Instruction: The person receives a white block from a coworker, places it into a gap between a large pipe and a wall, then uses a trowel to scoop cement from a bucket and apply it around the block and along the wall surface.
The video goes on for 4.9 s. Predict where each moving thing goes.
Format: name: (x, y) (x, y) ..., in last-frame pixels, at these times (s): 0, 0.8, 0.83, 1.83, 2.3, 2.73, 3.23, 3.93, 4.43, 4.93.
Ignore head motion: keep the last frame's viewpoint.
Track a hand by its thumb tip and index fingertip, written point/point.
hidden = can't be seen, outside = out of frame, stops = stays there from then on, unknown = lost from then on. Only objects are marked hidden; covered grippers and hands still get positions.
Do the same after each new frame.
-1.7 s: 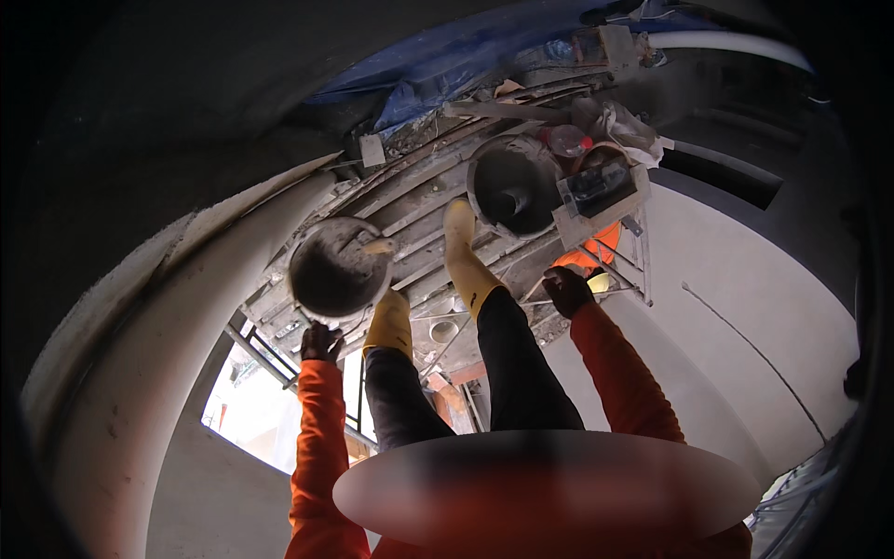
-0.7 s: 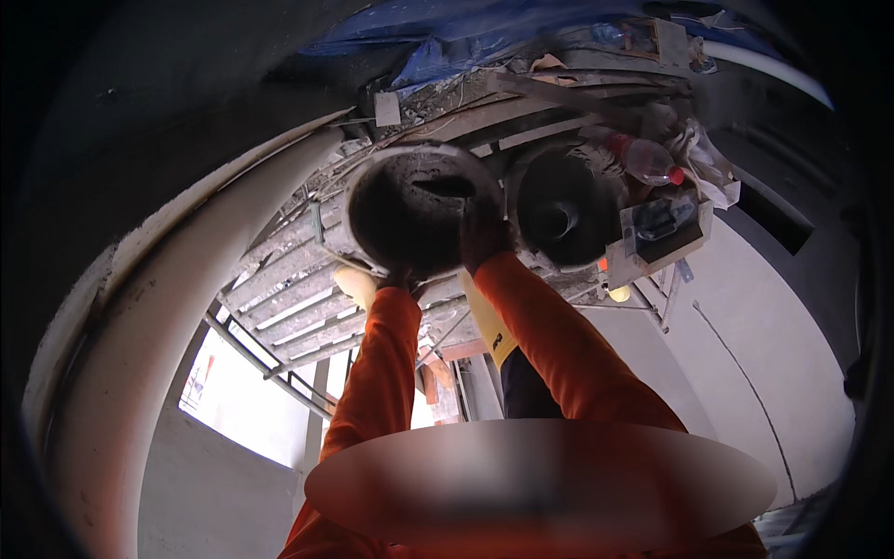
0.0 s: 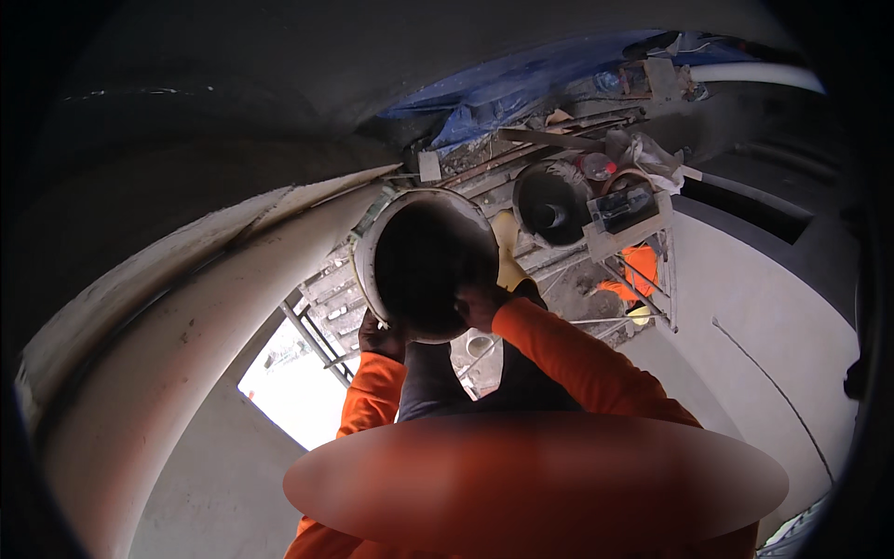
cement bucket with wire handle: (427, 266) (406, 235) (404, 230) (438, 237) (483, 255) (495, 252) (503, 262) (395, 264) (313, 356) (318, 375)
trowel with wooden handle: (478, 222) (458, 273) (451, 270) (488, 244) (511, 259) (503, 175) (518, 259) (483, 313) hidden hidden
left hand: (403, 316)/(392, 296) (388, 302)/(373, 286) (388, 301)/(374, 286) (420, 313)/(394, 293) (433, 339)/(406, 316) (433, 327)/(409, 297) (447, 330)/(416, 292) (396, 322)/(378, 308) (341, 386)/(328, 384) (354, 408)/(343, 409)
right hand: (457, 302)/(450, 290) (476, 305)/(470, 283) (478, 298)/(474, 276) (531, 275)/(505, 247) (548, 301)/(524, 272) (522, 218)/(513, 191) (518, 270)/(523, 253) (505, 334)/(511, 328) unknown

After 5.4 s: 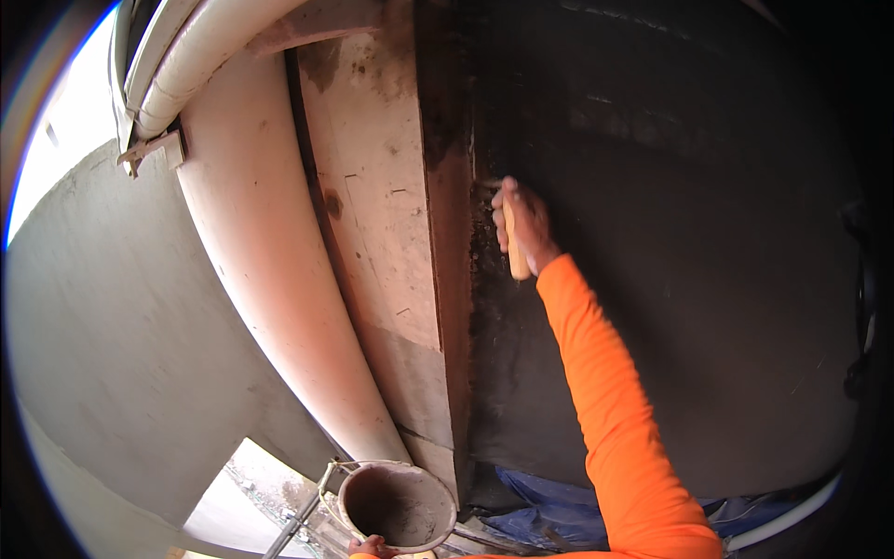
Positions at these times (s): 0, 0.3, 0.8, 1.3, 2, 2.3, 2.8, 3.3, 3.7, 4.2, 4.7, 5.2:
cement bucket with wire handle: (397, 506) (391, 503) (381, 497) (429, 469) (453, 486) (433, 492) (380, 508) (373, 516) (408, 496) (443, 489) (404, 494) (361, 503)
trowel with wooden handle: (503, 196) (488, 164) (465, 201) (459, 454) (465, 515) (475, 495) (662, 212) (467, 274) (444, 499) (445, 517) (488, 417) (429, 150)
left hand: (375, 537)/(359, 534) (366, 543)/(347, 539) (357, 528)/(348, 518) (402, 501)/(396, 488) (418, 520)/(416, 504) (407, 520)/(401, 512) (358, 539)/(344, 531) (353, 546)/(339, 542) (380, 534)/(373, 519) (405, 528)/(402, 507) (377, 524)/(368, 515) (331, 545)/(306, 542)
right hand: (507, 181)/(499, 207) (490, 142)/(486, 169) (469, 197)/(471, 218) (478, 470)/(486, 460) (474, 527)/(477, 533) (482, 505)/(481, 513) (561, 194)/(592, 189) (433, 329)/(442, 319) (455, 521)/(462, 511) (449, 531)/(454, 536) (493, 451)/(479, 451) (405, 211)/(422, 191)

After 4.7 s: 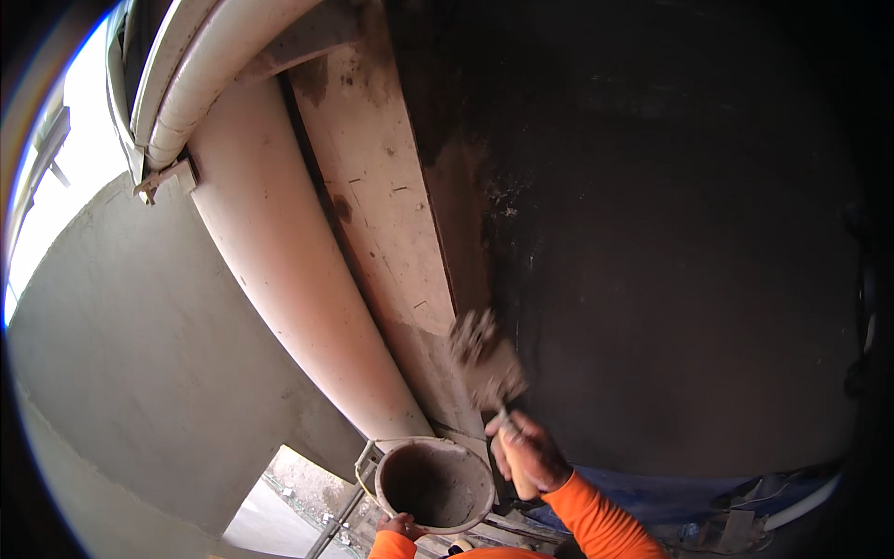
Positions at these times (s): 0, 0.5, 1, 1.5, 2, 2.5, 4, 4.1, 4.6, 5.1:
cement bucket with wire handle: (433, 485) (392, 496) (392, 508) (403, 501) (406, 462) (462, 458) (398, 508) (396, 509) (392, 503) (411, 466)
trowel with wooden handle: (500, 397) (412, 146) (468, 168) (403, 118) (426, 390) (490, 478) (473, 279) (473, 249) (415, 157) (441, 469)
left hand: (407, 515)/(398, 507) (362, 539)/(338, 538) (372, 539)/(356, 537) (382, 532)/(368, 527) (392, 501)/(385, 495) (423, 497)/(419, 476) (376, 539)/(361, 539) (375, 539)/(365, 539) (371, 532)/(359, 532) (388, 513)/(376, 501)
right hand: (506, 430)/(493, 431) (396, 204)/(411, 184) (435, 184)/(440, 189) (373, 116)/(386, 119) (415, 432)/(409, 430) (491, 498)/(500, 492) (427, 312)/(438, 307) (439, 268)/(446, 271) (378, 163)/(390, 170) (434, 505)/(443, 487)

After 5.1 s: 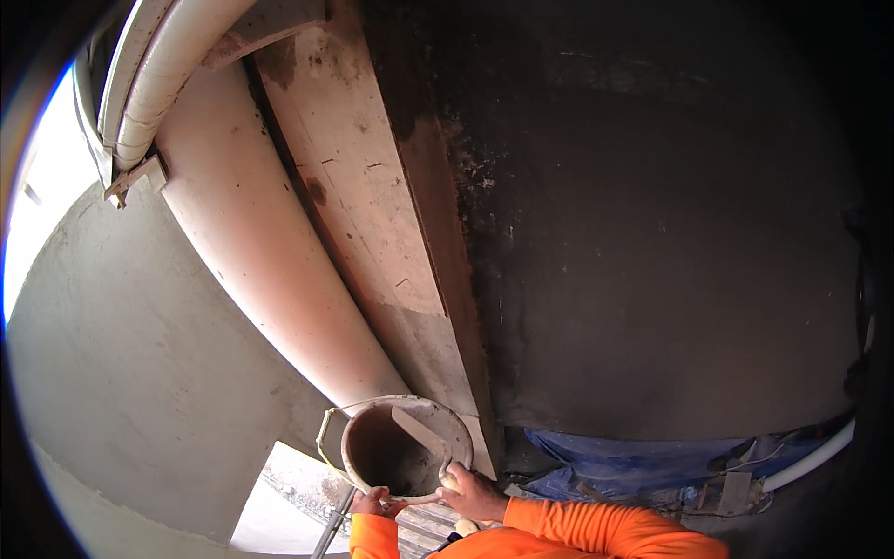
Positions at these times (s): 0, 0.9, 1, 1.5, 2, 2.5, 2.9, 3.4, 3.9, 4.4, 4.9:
cement bucket with wire handle: (407, 449) (373, 504) (367, 508) (372, 484) (394, 486) (398, 482) (415, 469) (456, 449) (463, 454) (476, 456) (483, 453)
trowel with wooden handle: (437, 449) (451, 104) (455, 128) (439, 131) (424, 140) (455, 187) (432, 357) (474, 450) (464, 472) (483, 487) (494, 447)
left hand: (389, 499)/(376, 488) (358, 539)/(350, 539) (352, 540)/(346, 541) (353, 521)/(346, 516) (369, 517)/(363, 518) (377, 516)/(366, 515) (393, 504)/(381, 499) (431, 491)/(424, 475) (430, 496)/(427, 478) (440, 491)/(436, 473) (448, 489)/(445, 472)
right hand: (434, 486)/(441, 467) (451, 94)/(453, 112) (454, 120)/(455, 135) (444, 124)/(444, 143) (429, 159)/(434, 171) (449, 203)/(458, 195) (453, 393)/(457, 384) (489, 463)/(486, 456) (486, 486)/(482, 477) (485, 498)/(490, 491) (508, 476)/(516, 467)

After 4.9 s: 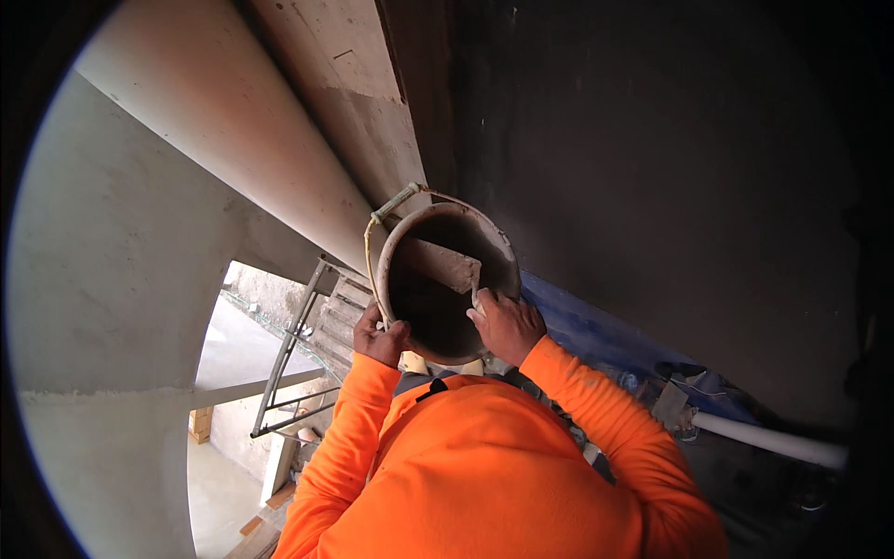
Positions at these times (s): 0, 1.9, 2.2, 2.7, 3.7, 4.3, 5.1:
cement bucket with wire handle: (447, 282) (343, 288) (364, 300) (413, 265) (398, 286) (365, 288) (395, 278)
trowel with wooden handle: (461, 277) hidden outside (469, 257) (565, 92) hidden hidden
left hand: (400, 324)/(399, 301) (337, 344)/(326, 332) (337, 347)/(328, 331) (373, 320)/(363, 283) (365, 326)/(357, 314) (344, 357)/(335, 356) (372, 334)/(357, 332)

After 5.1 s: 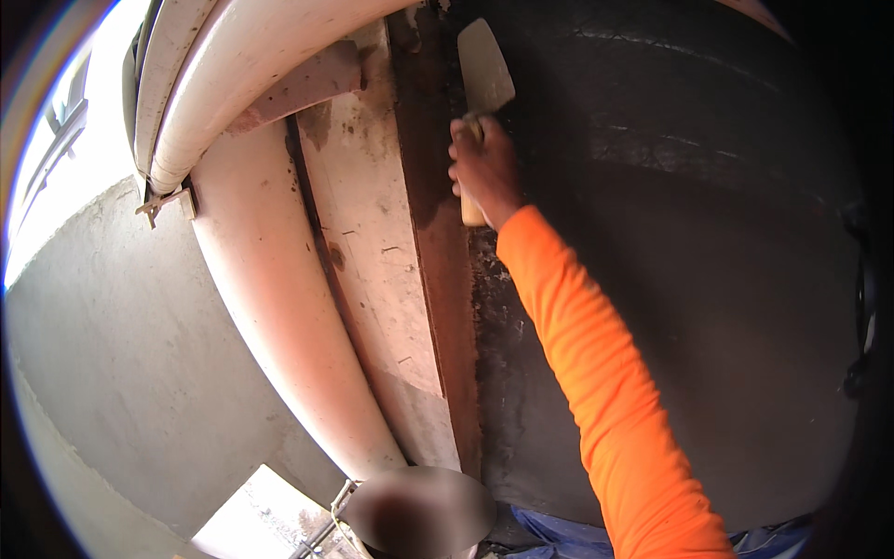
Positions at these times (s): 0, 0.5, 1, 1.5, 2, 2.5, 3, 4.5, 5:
cement bucket with wire handle: (412, 520) (409, 523) (414, 504) (435, 503) (442, 523) (439, 530) (451, 530) (381, 539) (396, 531)
trowel with wooden handle: (479, 112) (440, 70) (457, 269) (461, 485) (468, 533) (445, 558) outside (413, 288) (430, 280)
left hand: (387, 558)/(373, 555) outside/(372, 557) (384, 537)/(377, 528) (404, 542)/(400, 525) (409, 555)/(406, 533) (399, 558)/(396, 540) (417, 556)/(415, 534) outside outside/(358, 553)
right hand: (453, 127)/(457, 133) (416, 69)/(419, 78) (466, 302)/(442, 308) (471, 519)/(473, 505) (469, 544)/(475, 539) (447, 558)/outside outside (378, 345)/(397, 323) (417, 313)/(409, 314)

